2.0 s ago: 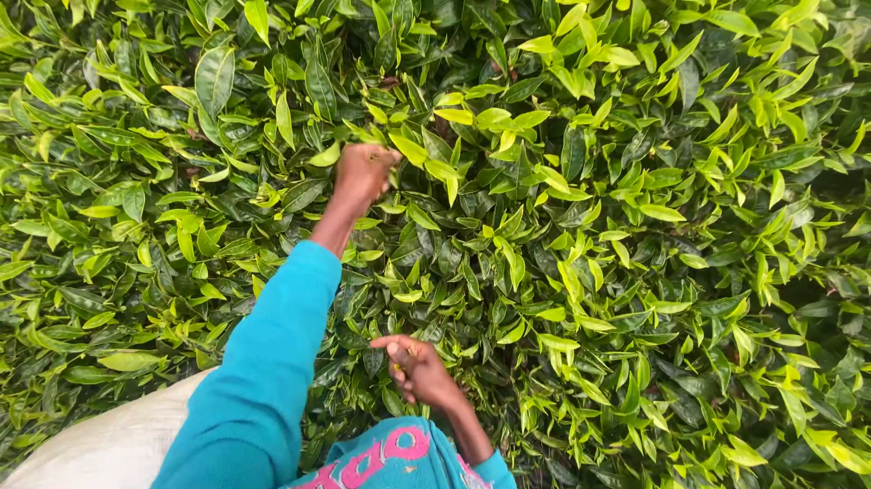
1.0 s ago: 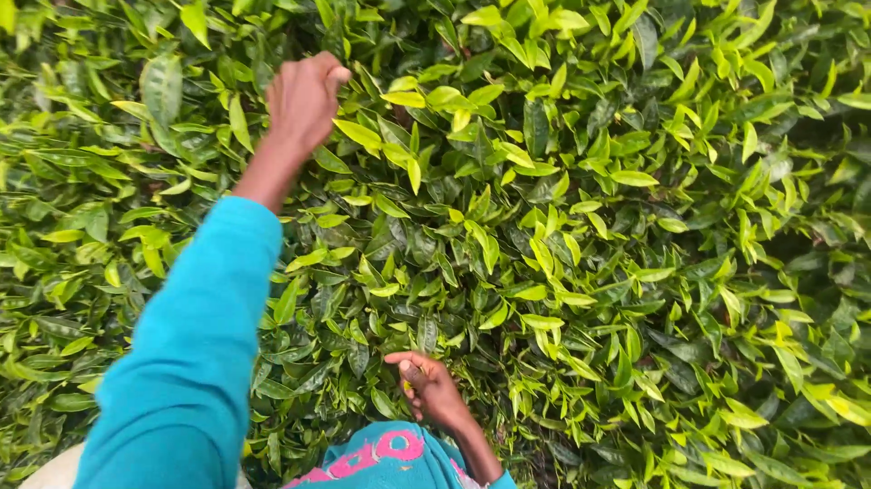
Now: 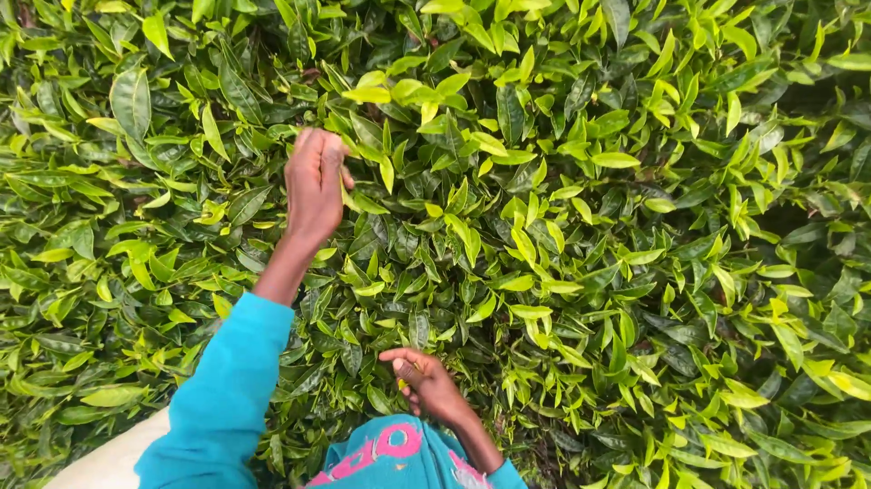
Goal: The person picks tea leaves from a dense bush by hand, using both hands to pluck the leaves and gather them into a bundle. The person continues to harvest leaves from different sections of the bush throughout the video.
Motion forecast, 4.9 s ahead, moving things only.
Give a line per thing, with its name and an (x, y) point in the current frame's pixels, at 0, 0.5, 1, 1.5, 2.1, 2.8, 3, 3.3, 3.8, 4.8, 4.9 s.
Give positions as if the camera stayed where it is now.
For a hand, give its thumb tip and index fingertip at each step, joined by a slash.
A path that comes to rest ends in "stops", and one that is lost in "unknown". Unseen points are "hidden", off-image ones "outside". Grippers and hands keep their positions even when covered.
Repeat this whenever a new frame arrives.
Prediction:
bunch of plucked green tea leaves: (344, 194) (400, 181) (407, 178) (373, 136) (387, 121) (392, 102) (398, 72) (427, 132) (471, 150) (480, 171) (477, 159)
small bunch of plucked green tea leaves: (407, 386) (404, 384) (403, 387) (410, 390) (413, 394) (417, 398) (425, 397) stops
left hand: (331, 142)/(344, 160) (392, 146)/(392, 170) (412, 160)/(397, 169) (369, 115)/(378, 102) (410, 106)/(407, 77) (404, 83)/(386, 80) (388, 39)/(390, 57) (446, 114)/(421, 122) (475, 132)/(447, 136) (491, 173)/(470, 163) (455, 159)/(468, 157)
right hand: (396, 364)/(381, 358) (399, 367)/(384, 360) (399, 371)/(384, 362) (405, 369)/(391, 364) (411, 376)/(397, 368) (413, 380)/(398, 374) (423, 380)/(409, 371) (417, 378)/(404, 368) (418, 375)/(405, 367) stops

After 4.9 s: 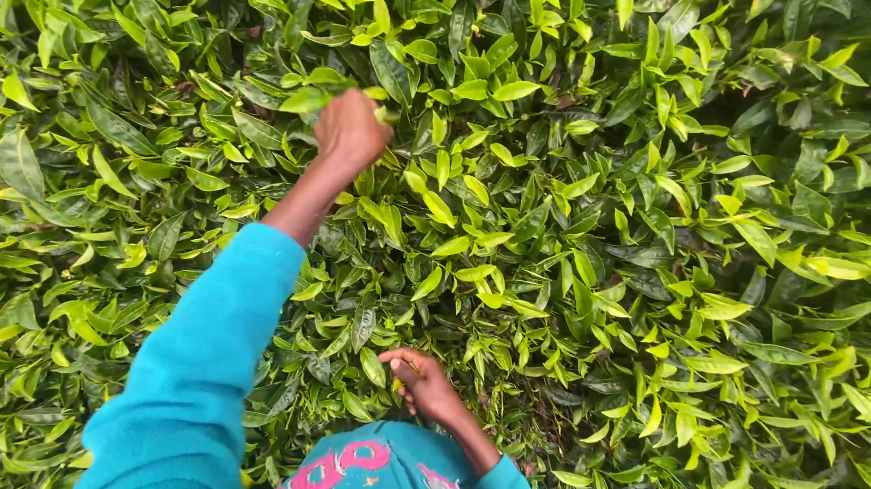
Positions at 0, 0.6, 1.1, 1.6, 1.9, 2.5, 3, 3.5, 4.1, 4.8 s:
bunch of plucked green tea leaves: (382, 133) (438, 184) (452, 187) (468, 203) (451, 201) (442, 233) (427, 241) (405, 246) (330, 277) (303, 279)
small bunch of plucked green tea leaves: (399, 383) (398, 382) (402, 382) (406, 381) (410, 381) (473, 263) (466, 252) (434, 239) hidden hidden
left hand: (364, 140)/(369, 134) (445, 166)/(434, 151) (457, 177)/(445, 164) (480, 173)/(452, 191) (460, 157)/(460, 171) (438, 211)/(444, 212) (405, 199)/(417, 205) (377, 224)/(394, 234) (316, 233)/(330, 225) (280, 244)/(295, 252)
right hand: (392, 363)/(379, 361) (395, 361)/(382, 357) (398, 361)/(383, 358) (402, 362)/(389, 359) (405, 361)/(393, 359) (481, 235)/(471, 238) (472, 227)/(451, 227) (438, 201)/(433, 186) (433, 198)/(436, 179) (431, 179)/(412, 182)

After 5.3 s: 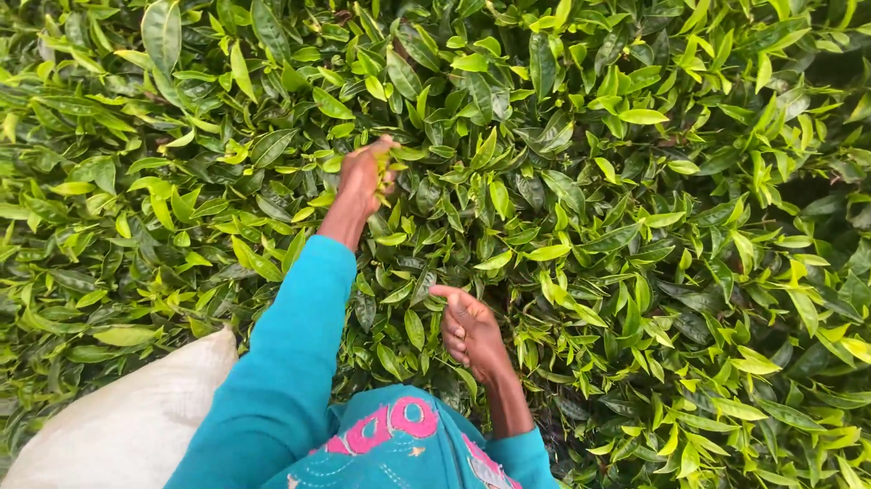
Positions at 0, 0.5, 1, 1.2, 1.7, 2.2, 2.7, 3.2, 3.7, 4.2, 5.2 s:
bunch of plucked green tea leaves: (382, 173) (298, 180) (307, 202) (304, 213) (329, 217) (361, 241) (379, 247) (321, 278) (309, 251) (350, 285) (302, 299)
left hand: (383, 138)/(392, 146) (297, 153)/(305, 169) (317, 171)/(314, 186) (298, 192)/(296, 214) (349, 191)/(334, 216) (365, 221)/(372, 214) (387, 235)/(382, 246) (313, 247)/(320, 247) (316, 239)/(300, 245) (369, 277)/(361, 232) (317, 293)/(333, 289)
right hand: (453, 295)/(431, 290) (441, 310)/(424, 305) (417, 327)/(400, 323) (419, 328)/(403, 324) (421, 339)/(405, 332) (423, 326)/(407, 320) (415, 336)/(400, 333) (416, 333)/(402, 329) (417, 337)/(403, 332) (418, 339)/(404, 333) (413, 348)/(401, 342)

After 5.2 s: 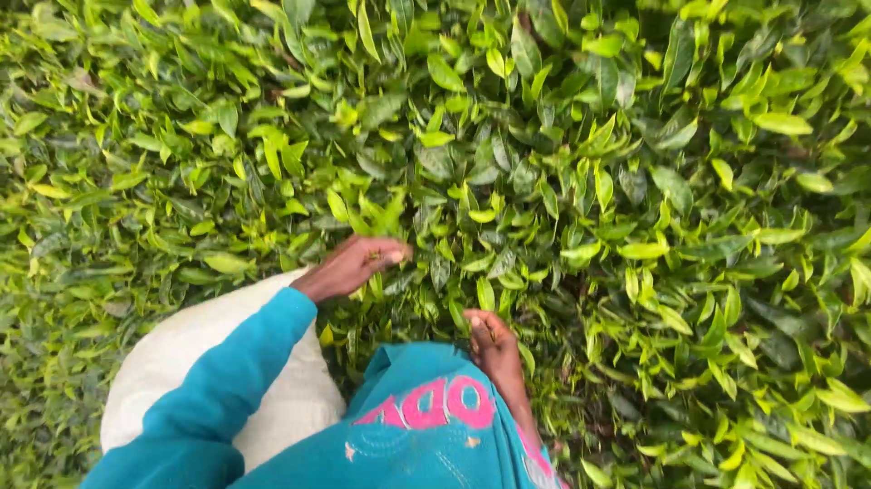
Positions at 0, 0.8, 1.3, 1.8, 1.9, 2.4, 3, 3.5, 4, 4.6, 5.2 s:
bunch of plucked green tea leaves: (384, 258) (462, 326) (479, 337) (494, 347) (499, 350) (582, 336) (567, 331) (563, 350) (559, 337) (527, 344) (522, 324)
small bunch of plucked green tea leaves: hidden (585, 273) (570, 348) (582, 279) (593, 278) (568, 346) (604, 342) (624, 368) (598, 416) (615, 371) (598, 405)
left hand: (398, 255)/(412, 254) (473, 321)/(473, 329) (598, 237)/(606, 238) (511, 313)/(505, 297) (520, 309)/(514, 285) (616, 303)/(617, 301) (573, 301)/(574, 313) (577, 318)/(585, 319) (587, 325)/(567, 318) (522, 320)/(526, 325) (535, 299)/(531, 301)
right hand: (475, 322)/(464, 315) (624, 267)/(596, 249) (596, 325)/(574, 326) (603, 262)/(604, 250) (627, 255)/(620, 245) (596, 336)/(579, 334) (639, 345)/(609, 319) (631, 365)/(639, 350) (631, 395)/(604, 403) (642, 349)/(627, 339) (618, 397)/(608, 387)

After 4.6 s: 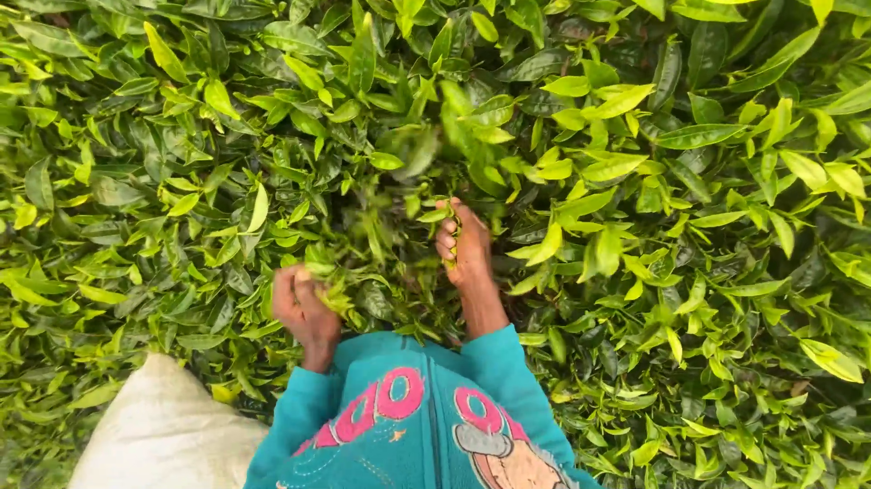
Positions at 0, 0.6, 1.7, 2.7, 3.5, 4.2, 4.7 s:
bunch of plucked green tea leaves: (328, 288) (368, 262) (367, 257) (469, 267) (495, 241) (508, 196) (378, 219)
small bunch of plucked green tea leaves: (450, 242) (454, 285) (438, 231) (466, 317) (530, 275) (526, 282) (495, 183)
left hand: (297, 273)/(313, 273) (355, 233)/(362, 236) (355, 217)/(374, 243) (488, 224)/(494, 235) (506, 192)/(515, 210) (543, 191)/(536, 188) (405, 162)/(416, 173)
right hand: (457, 202)/(438, 205) (467, 263)/(454, 261) (434, 210)/(423, 218) (493, 292)/(465, 298) (572, 246)/(542, 246) (559, 263)/(540, 263) (505, 152)/(514, 150)

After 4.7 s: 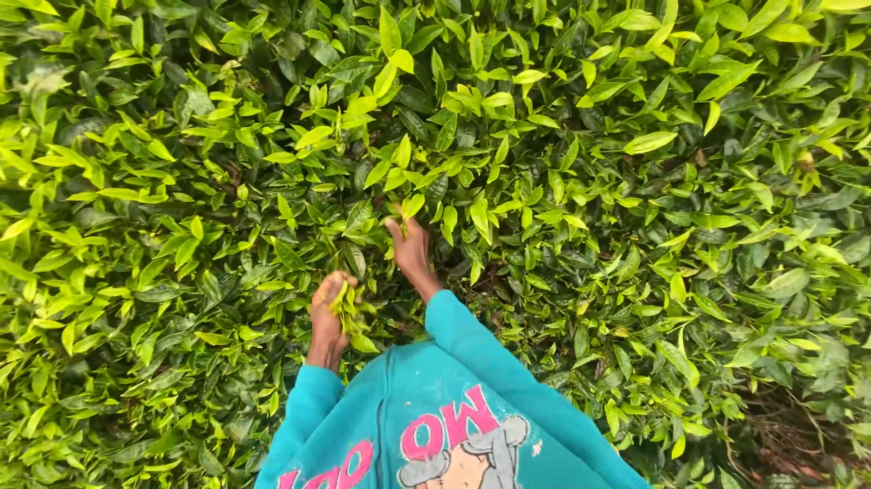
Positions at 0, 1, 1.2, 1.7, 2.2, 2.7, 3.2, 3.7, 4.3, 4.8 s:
bunch of plucked green tea leaves: (351, 311) (348, 271) (355, 242) (362, 240) (370, 238) (372, 252) (359, 210) (333, 194) (352, 152) (352, 151)
small bunch of plucked green tea leaves: (397, 238) (412, 218) (424, 258) (429, 231) (415, 209) (412, 210) (408, 184) (396, 171) (392, 124) (386, 152)
left hand: (337, 276)/(348, 275) (346, 238)/(344, 234) (342, 223)/(349, 222) (384, 235)/(382, 242) (345, 221)/(360, 220) (346, 238)/(355, 223) (341, 186)/(349, 203) (324, 173)/(329, 173) (339, 132)/(345, 134) (338, 119)/(349, 127)
right hand: (383, 222)/(392, 214) (411, 204)/(404, 204) (422, 226)/(416, 244) (414, 225)/(408, 229) (409, 191)/(411, 199) (416, 174)/(412, 189) (398, 162)/(397, 169) (390, 142)/(400, 143) (395, 89)/(383, 105) (379, 117)/(389, 121)

